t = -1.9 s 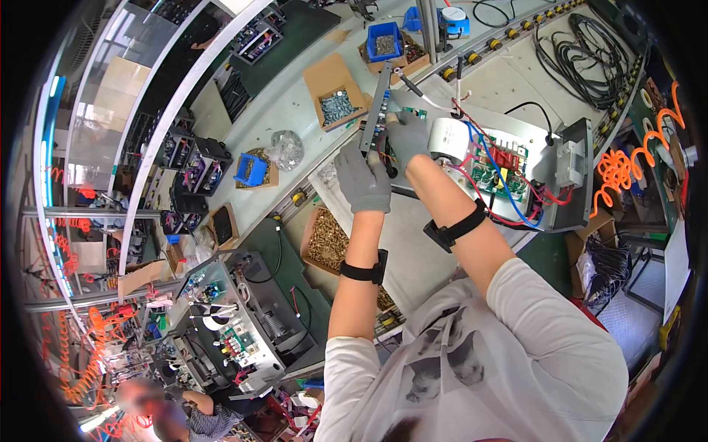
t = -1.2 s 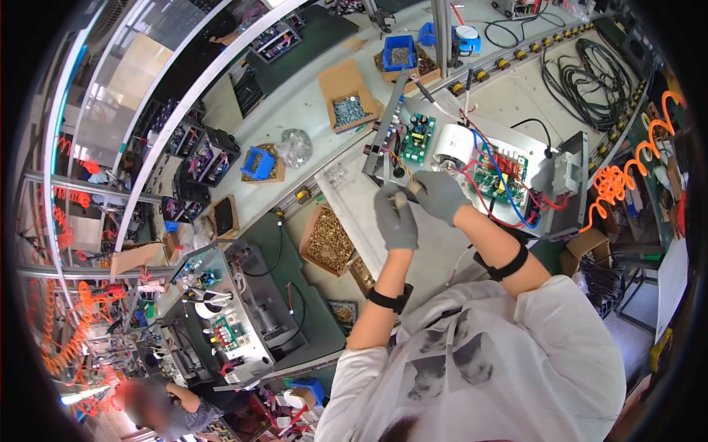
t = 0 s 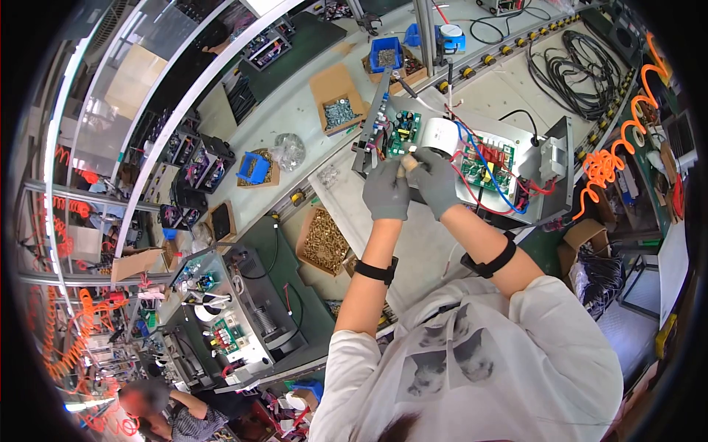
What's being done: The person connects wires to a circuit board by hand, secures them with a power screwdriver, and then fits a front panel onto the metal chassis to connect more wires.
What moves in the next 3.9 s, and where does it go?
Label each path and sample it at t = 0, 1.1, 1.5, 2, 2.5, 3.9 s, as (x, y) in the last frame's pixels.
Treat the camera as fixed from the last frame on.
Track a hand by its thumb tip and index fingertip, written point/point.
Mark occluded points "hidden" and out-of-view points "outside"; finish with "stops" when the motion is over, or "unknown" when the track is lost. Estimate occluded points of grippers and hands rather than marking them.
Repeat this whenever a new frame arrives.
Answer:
thin yellow wire lead: (389, 158) (378, 143) hidden hidden hidden (378, 145)
left hand: (400, 166)/(398, 160) (369, 153)/(345, 140) (368, 156)/(344, 140) (367, 156)/(341, 140) (366, 156)/(344, 141) (364, 157)/(331, 135)
right hand: (410, 159)/(411, 153) (383, 134)/(388, 137) (386, 135)/(389, 135) (384, 133)/(391, 135) (382, 133)/(387, 140) (375, 136)/(374, 134)

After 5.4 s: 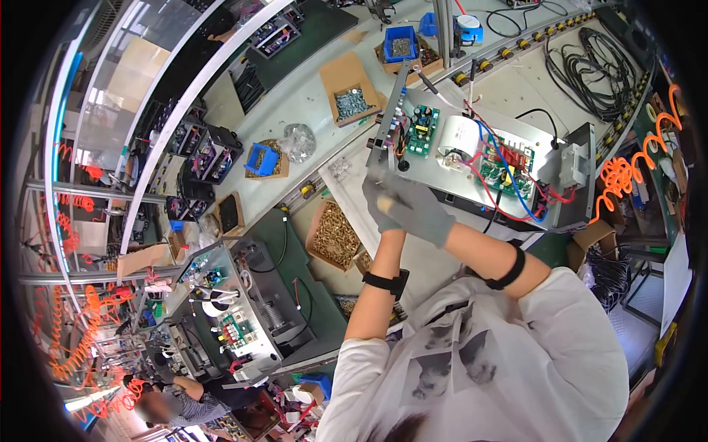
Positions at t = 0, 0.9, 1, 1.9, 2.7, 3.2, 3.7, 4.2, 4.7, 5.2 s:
black sleeved cable with white plug: (492, 215) (492, 215) (492, 215) (472, 250) (437, 229) (455, 144) (456, 144) (457, 142) (456, 142) (458, 151)
left hand: (386, 180)/(378, 164) (430, 231)/(419, 216) (461, 247)/(457, 231) (428, 285)/(417, 265) (392, 248)/(385, 243) (394, 248)/(382, 234) (382, 255)/(370, 244) (376, 257)/(364, 246) (371, 258)/(358, 248) (372, 253)/(360, 243)
right hand: (392, 186)/(388, 161) (489, 255)/(488, 245) (485, 255)/(482, 239) (445, 268)/(440, 264) (404, 245)/(402, 238) (414, 120)/(417, 117) (410, 121)/(414, 117) (413, 116)/(413, 111) (413, 121)/(416, 116) (409, 123)/(414, 118)

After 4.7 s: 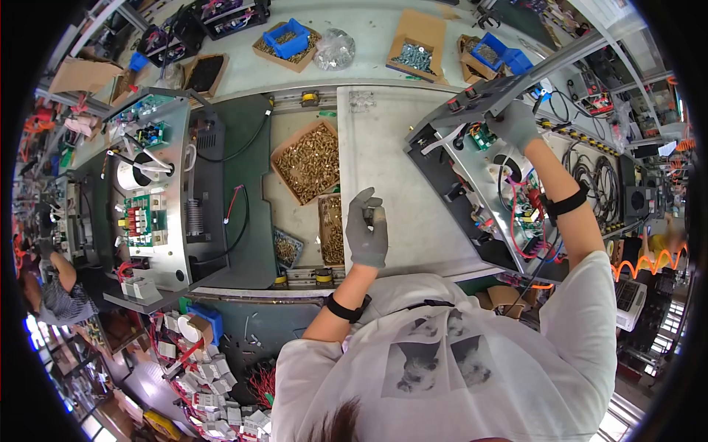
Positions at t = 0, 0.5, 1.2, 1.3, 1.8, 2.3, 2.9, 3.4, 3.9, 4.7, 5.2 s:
black sleeved cable with white plug: (507, 160) (502, 168) hidden hidden hidden (504, 200) stops
gray ribbon cable: (441, 140) (441, 140) (453, 148) (462, 151) (480, 130) (478, 124) (478, 124) (478, 124) (477, 124) (469, 131) (477, 131)
left hand: (379, 210)/(370, 192) (383, 206)/(376, 188) (442, 179)/(433, 167) (453, 179)/(449, 170) (467, 157)/(470, 143) (464, 145)/(462, 130) (459, 153)/(463, 135) (459, 149)/(459, 137) (486, 185)/(486, 157) (494, 197)/(494, 176) (475, 176)/(470, 159)
right hand: (491, 118)/(493, 116) (487, 116)/(490, 116) (472, 175)/(472, 175) (462, 179)/(458, 189) (496, 144)/(487, 137) (492, 128)/(481, 117) (492, 127)/(482, 118) (491, 127)/(481, 118) (492, 125)/(480, 116) (488, 143)/(484, 124) (500, 144)/(497, 114)

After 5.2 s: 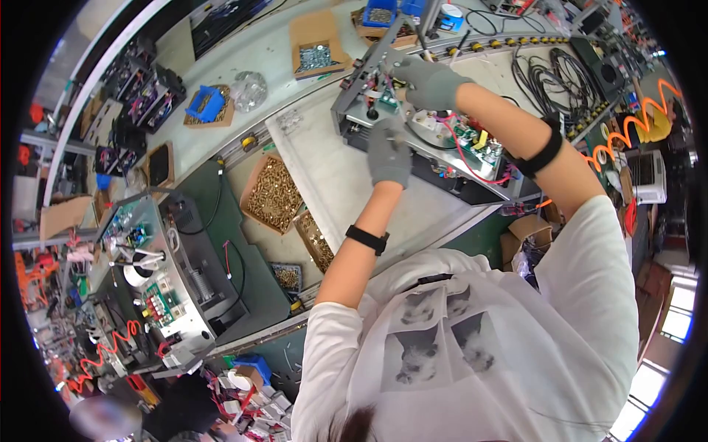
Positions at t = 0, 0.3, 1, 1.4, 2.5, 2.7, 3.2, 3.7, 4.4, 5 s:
metal chassis with circuit boards: (434, 127) (451, 125) (464, 123) (473, 120) (466, 108) (471, 104) (455, 107) (500, 105) (518, 108) (509, 101)
light gray work pallet: (376, 179) (376, 179) (376, 179) (376, 179) (388, 175) (387, 171) (382, 170) (418, 147) (442, 136) (442, 136)
left hand: (401, 134)/(389, 121) (385, 124)/(381, 131) (409, 156)/(410, 164) (441, 127)/(438, 133) (339, 223)/(314, 212) (342, 223)/(316, 211) (341, 221)/(317, 212) (380, 199)/(378, 184) (352, 182)/(351, 174) (290, 190)/(283, 183)
right hand: (401, 92)/(384, 68) (531, 82)/(527, 44) (559, 142)/(563, 141) (569, 130)/(574, 131) (538, 181)/(544, 176) (528, 180)/(545, 169) (527, 181)/(533, 172) (557, 162)/(563, 156) (579, 159)/(583, 156) (569, 157)/(571, 156)

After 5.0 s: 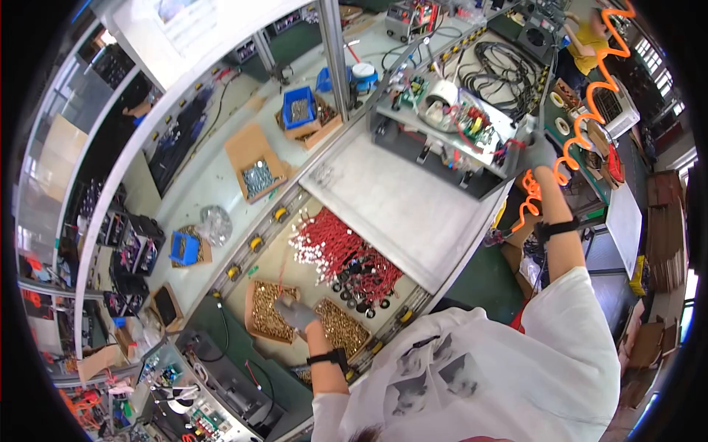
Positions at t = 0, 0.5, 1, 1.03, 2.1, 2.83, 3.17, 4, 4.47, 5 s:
metal chassis with circuit boards: (450, 127) (434, 136) (428, 140) (428, 141) (420, 165) stops
light gray work pallet: (404, 199) (388, 217) (380, 237) stops
twisted red and black wire: (282, 272) (311, 231) (341, 158) (337, 157) (435, 225) (425, 230) (404, 209) (361, 168) (356, 160) (394, 178)
left hand: (289, 302)/(280, 297) (331, 264)/(335, 260) (365, 151)/(364, 156) (363, 151)/(361, 155) (450, 264)/(449, 265) (404, 243)/(396, 234) (386, 245)/(390, 237) (373, 276)/(376, 270) (379, 273)/(381, 265) (439, 274)/(431, 263)
right hand: (528, 144)/(530, 141) (516, 163)/(516, 161) (512, 166)/(511, 160) (512, 167)/(511, 161) (472, 235)/(460, 214) (436, 240)/(424, 230) (405, 214)/(395, 208) (366, 155)/(364, 151) (364, 170)/(361, 155) (426, 228)/(413, 226)

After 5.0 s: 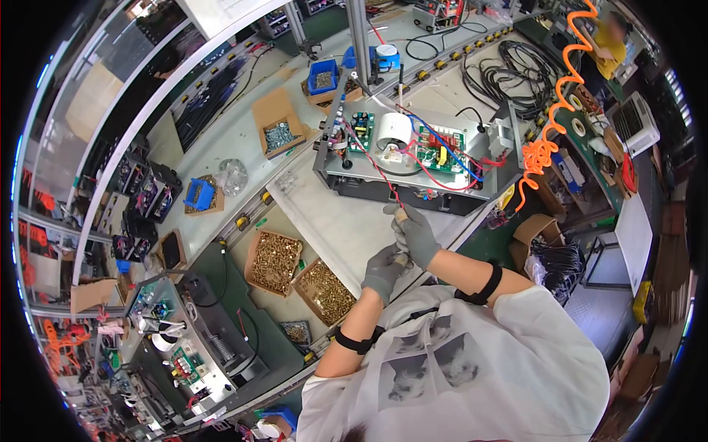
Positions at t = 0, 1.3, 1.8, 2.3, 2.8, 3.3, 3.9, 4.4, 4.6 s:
metal chassis with circuit boards: (412, 155) (412, 155) (412, 155) (412, 155) (412, 155) (412, 155) (412, 155) (438, 124) (434, 123)
light gray work pallet: (371, 215) (371, 215) (371, 215) (380, 207) (397, 195) (397, 187) stops
twisted red and black wire: (376, 166) (391, 136) (389, 133) (398, 127) (419, 110) (426, 104) stops
left hand: (405, 257)/(403, 246) (391, 243)/(395, 235) (388, 242)/(392, 237) (378, 243)/(382, 238) (389, 241)/(391, 237) (428, 199)/(430, 193) (465, 151)/(464, 149) (446, 144)/(449, 149) (445, 140)/(446, 147)
right hand: (397, 214)/(387, 210) (443, 163)/(442, 156) (443, 161)/(440, 157) (450, 154)/(448, 150) (470, 138)/(469, 132) (474, 136)/(470, 133) (476, 147)/(474, 141) (478, 130)/(475, 124) (480, 131)/(475, 126)

